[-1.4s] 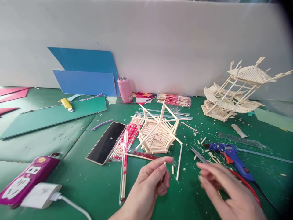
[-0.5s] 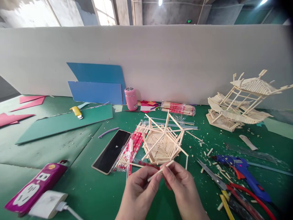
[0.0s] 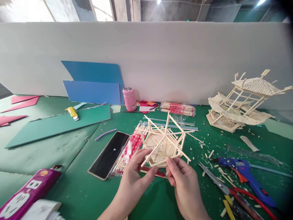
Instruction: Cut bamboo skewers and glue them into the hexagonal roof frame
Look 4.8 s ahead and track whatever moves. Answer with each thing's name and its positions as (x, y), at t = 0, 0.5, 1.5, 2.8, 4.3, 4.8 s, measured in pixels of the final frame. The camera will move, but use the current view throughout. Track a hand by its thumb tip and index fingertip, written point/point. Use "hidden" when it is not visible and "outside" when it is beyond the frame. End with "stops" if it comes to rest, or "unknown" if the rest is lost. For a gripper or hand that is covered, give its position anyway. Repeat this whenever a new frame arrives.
short bamboo stick: (165, 161) (169, 158) (168, 158) (169, 171) (186, 190) (173, 184)
scissors with red and yellow handles: (229, 192) (229, 192) (229, 192) (229, 192) (229, 192) (220, 198)
left hand: (156, 166)/(153, 152) (156, 164)/(156, 158) (156, 164)/(158, 160) (156, 181)/(153, 160) (193, 188)/(193, 196) (179, 185)/(182, 189)
right hand: (168, 157)/(169, 172) (170, 158)/(170, 170) (170, 157)/(168, 168) (171, 167)/(169, 180) unknown

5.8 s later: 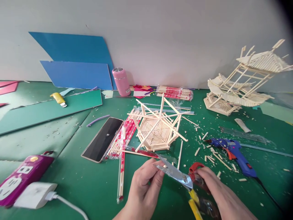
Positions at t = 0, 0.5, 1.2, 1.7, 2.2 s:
short bamboo stick: (162, 168) (163, 170) (164, 174) (162, 171) (163, 172)
left hand: (164, 172)/(172, 178) (163, 173)/(171, 182) (164, 177)/(172, 185) (162, 175)/(167, 185) (163, 175)/(169, 185)
right hand: (201, 211)/(197, 170) (200, 213)/(192, 174) unknown

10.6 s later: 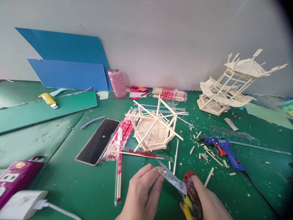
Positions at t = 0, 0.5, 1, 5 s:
short bamboo stick: (162, 172) (163, 175) (163, 176) (166, 182)
left hand: (161, 176)/(167, 184) (163, 178)/(172, 188) (163, 179)/(171, 191) (168, 183)/(176, 194)

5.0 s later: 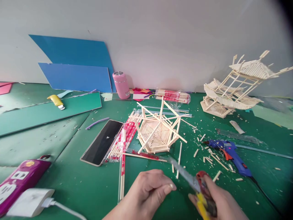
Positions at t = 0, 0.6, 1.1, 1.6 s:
short bamboo stick: (171, 186) (166, 169) (166, 168) (165, 151)
left hand: (172, 187)/(180, 198) (169, 169)/(171, 182) (169, 169)/(174, 176) (158, 161)/(157, 163)

